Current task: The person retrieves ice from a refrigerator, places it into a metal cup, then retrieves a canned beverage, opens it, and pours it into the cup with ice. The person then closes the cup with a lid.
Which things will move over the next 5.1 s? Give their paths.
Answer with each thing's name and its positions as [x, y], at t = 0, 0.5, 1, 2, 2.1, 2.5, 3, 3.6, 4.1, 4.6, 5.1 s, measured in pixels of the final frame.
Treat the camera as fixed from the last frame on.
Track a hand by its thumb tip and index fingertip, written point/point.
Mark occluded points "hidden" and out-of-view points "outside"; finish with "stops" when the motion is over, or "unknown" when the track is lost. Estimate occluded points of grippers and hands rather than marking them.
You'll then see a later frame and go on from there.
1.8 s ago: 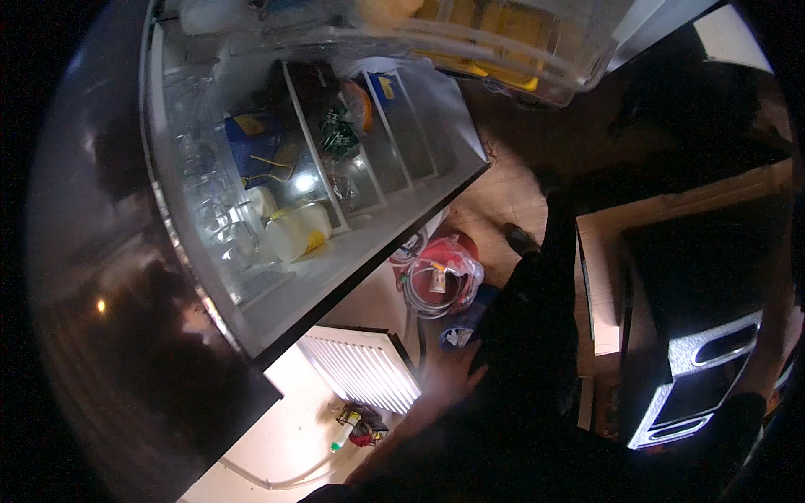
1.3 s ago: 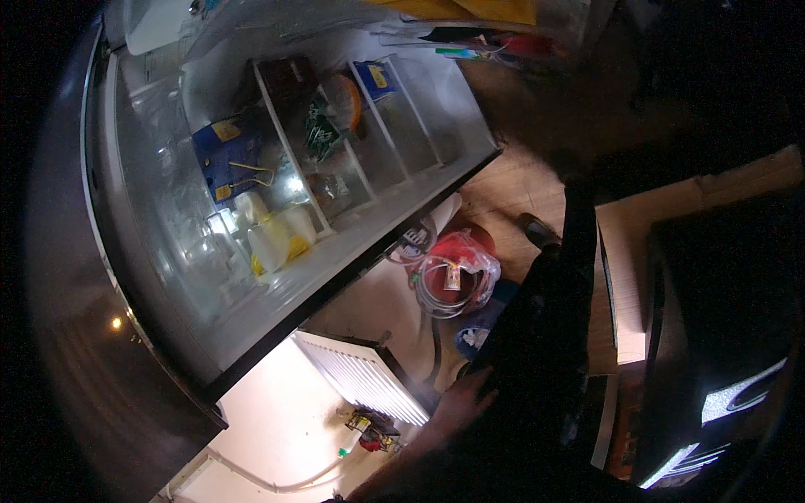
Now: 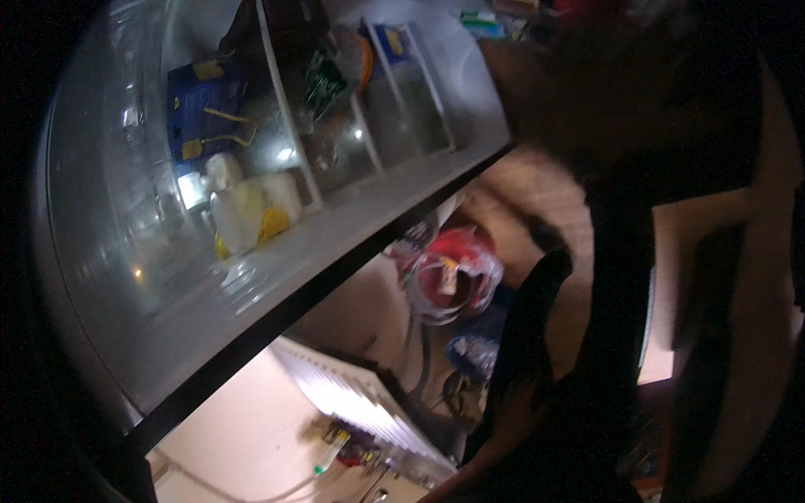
gold drink can: hidden [307, 163] [307, 163] hidden hidden hidden [327, 163] [373, 172] outside outside outside
gold drink can: hidden hidden [289, 157] hidden hidden hidden [342, 144] [502, 122] [620, 274] [601, 500] outside
clear plastic wrap: [335, 153] [335, 153] [335, 153] [335, 153] [334, 154] [333, 155] [331, 156] [504, 242] outside outside outside
left hand: [547, 401]/[537, 382] [534, 390]/[508, 370] [544, 380]/[516, 356] [549, 373]/[520, 355] [552, 372]/[522, 353] [558, 371]/[525, 351] [546, 341]/[525, 325] [507, 199]/[390, 166] [418, 399]/[410, 347] [413, 480]/[444, 483] [439, 458]/[424, 446]

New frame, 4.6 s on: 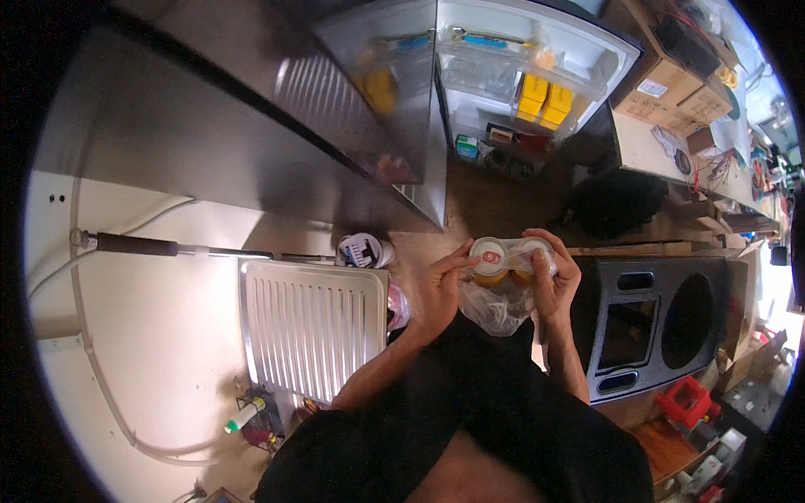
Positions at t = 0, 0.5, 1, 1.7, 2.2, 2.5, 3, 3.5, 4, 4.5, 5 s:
gold drink can: [489, 260] [483, 272] [483, 265] [480, 294] [484, 287] [469, 269] [465, 237] [460, 264] [455, 339] [456, 320] [448, 319]
gold drink can: [530, 259] [522, 262] [524, 255] [516, 264] [523, 263] [509, 246] [506, 210] [462, 185] [368, 196] [365, 212] hidden
clear plastic wrap: [498, 299] [475, 306] [491, 311] [494, 316] [501, 315] [503, 291] [520, 222] [466, 181] [388, 191] [380, 202] hidden
left hand: [456, 265]/[472, 260] [445, 294]/[444, 277] [474, 303]/[462, 240] [457, 265]/[474, 266] [497, 313]/[479, 260] [489, 292]/[471, 238] [492, 245]/[474, 194] [488, 261]/[460, 218] [474, 336]/[456, 310] [472, 318]/[453, 289] [468, 313]/[452, 286]
right hand: [532, 255]/[523, 252] [543, 245]/[524, 258] [546, 242]/[526, 255] [539, 245]/[520, 249] [550, 245]/[529, 246] [534, 225]/[517, 226] [522, 184]/[511, 189] [468, 161]/[462, 164] [372, 182]/[368, 173] [375, 211]/[365, 195] [399, 183]/[396, 170]

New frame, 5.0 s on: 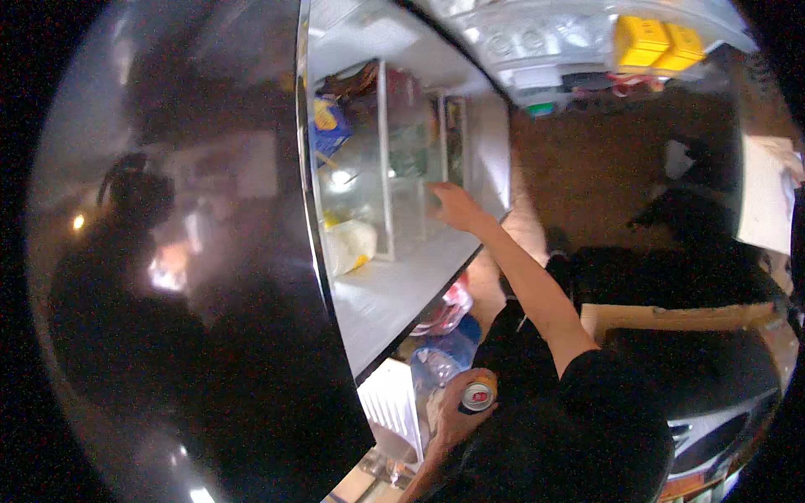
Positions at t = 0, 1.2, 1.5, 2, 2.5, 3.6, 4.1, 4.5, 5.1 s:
refrigerator door with shelves: [604, 44] [604, 44] [605, 42] [581, 132] [495, 206] [495, 206] [495, 206] [495, 206] hidden
gold drink can: [478, 394] [487, 389] [485, 391] [474, 409] [470, 431] outside outside outside outside
left hand: [493, 403]/[482, 375] [493, 401]/[486, 374] [494, 399]/[484, 378] [483, 415]/[474, 400] [475, 437]/[475, 426] [530, 495]/[554, 502] outside outside outside
right hand: [436, 203]/[432, 183] [631, 49]/[658, 1] [634, 97]/[668, 51] [525, 341]/[545, 319] [536, 394]/[556, 383] outside outside outside outside

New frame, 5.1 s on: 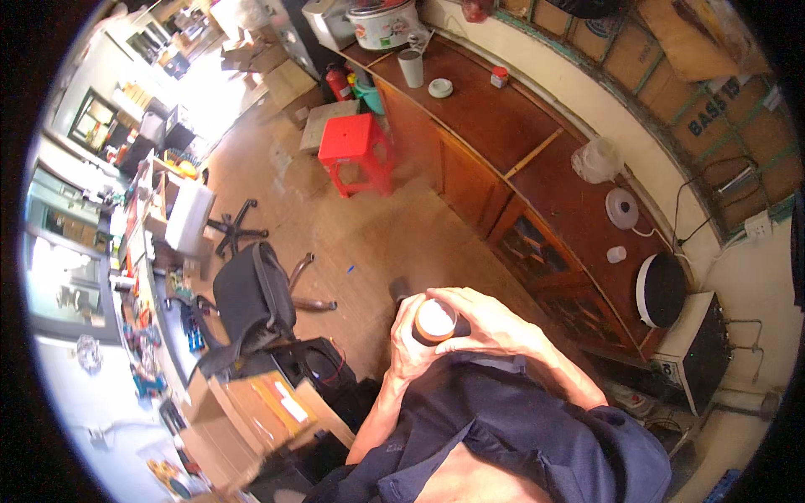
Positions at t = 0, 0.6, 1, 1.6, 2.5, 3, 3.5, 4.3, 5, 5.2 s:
gold drink can: [434, 321] [426, 155] [469, 110] [480, 122] [497, 125] [506, 125] stops
left hand: [455, 338]/[429, 295] [430, 176]/[416, 140] [469, 122]/[466, 103] [480, 134]/[476, 114] [493, 129]/[496, 115] [501, 134]/[504, 121] stops
right hand: [439, 348]/[433, 294] [409, 155]/[441, 143] [466, 114]/[482, 109] [480, 126]/[487, 115] [498, 125]/[501, 117] [505, 124]/[508, 121] [507, 123]/[511, 122] [511, 125]/[511, 125] [506, 125]/[509, 119] [503, 119]/[507, 119]

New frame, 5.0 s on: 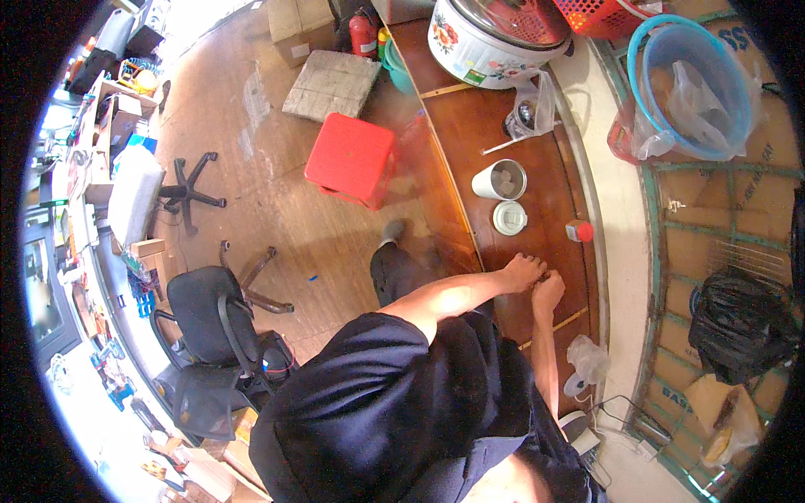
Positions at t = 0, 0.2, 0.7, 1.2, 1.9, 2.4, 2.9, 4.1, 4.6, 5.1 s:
gold drink can: [542, 275] [540, 277] [538, 277] [534, 279] [529, 275] [530, 260] [537, 223] [534, 190] stops
left hand: [531, 282]/[540, 268] [529, 282]/[540, 264] [526, 282]/[542, 264] [522, 287]/[540, 265] [517, 286]/[536, 260] [522, 280]/[533, 237] [383, 289]/[393, 265] [396, 349]/[409, 318] [396, 347]/[409, 316] unknown
right hand: [540, 280]/[547, 273] [541, 277]/[546, 277] [534, 281]/[538, 278] [536, 279]/[541, 283] [516, 291]/[544, 270] [511, 272]/[540, 246] [523, 236]/[552, 212] [529, 204]/[547, 175] stops

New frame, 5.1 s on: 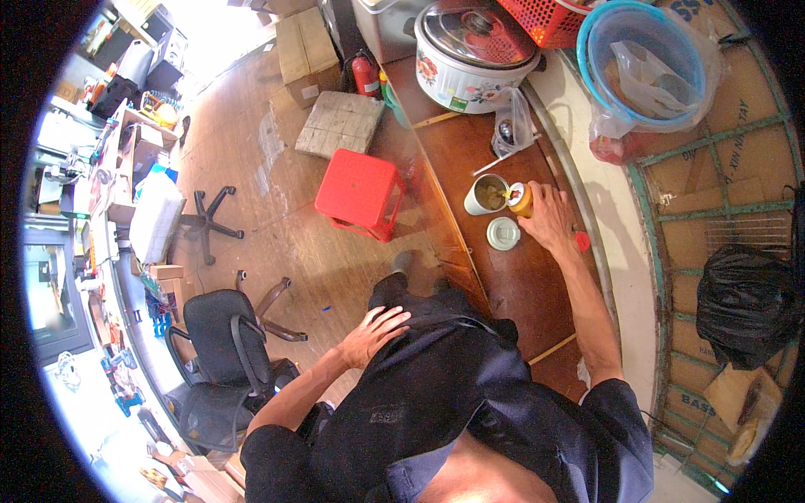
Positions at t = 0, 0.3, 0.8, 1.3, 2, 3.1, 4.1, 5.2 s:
gold drink can: [522, 199] [522, 199] [522, 198] [521, 199] [528, 193] [519, 196] [541, 191] [539, 207]
right hand: [523, 216]/[531, 184] [524, 216]/[531, 183] [525, 216]/[531, 183] [524, 215]/[531, 183] [518, 212]/[535, 178] [525, 212]/[526, 179] [529, 201]/[550, 182] [485, 247]/[507, 214]

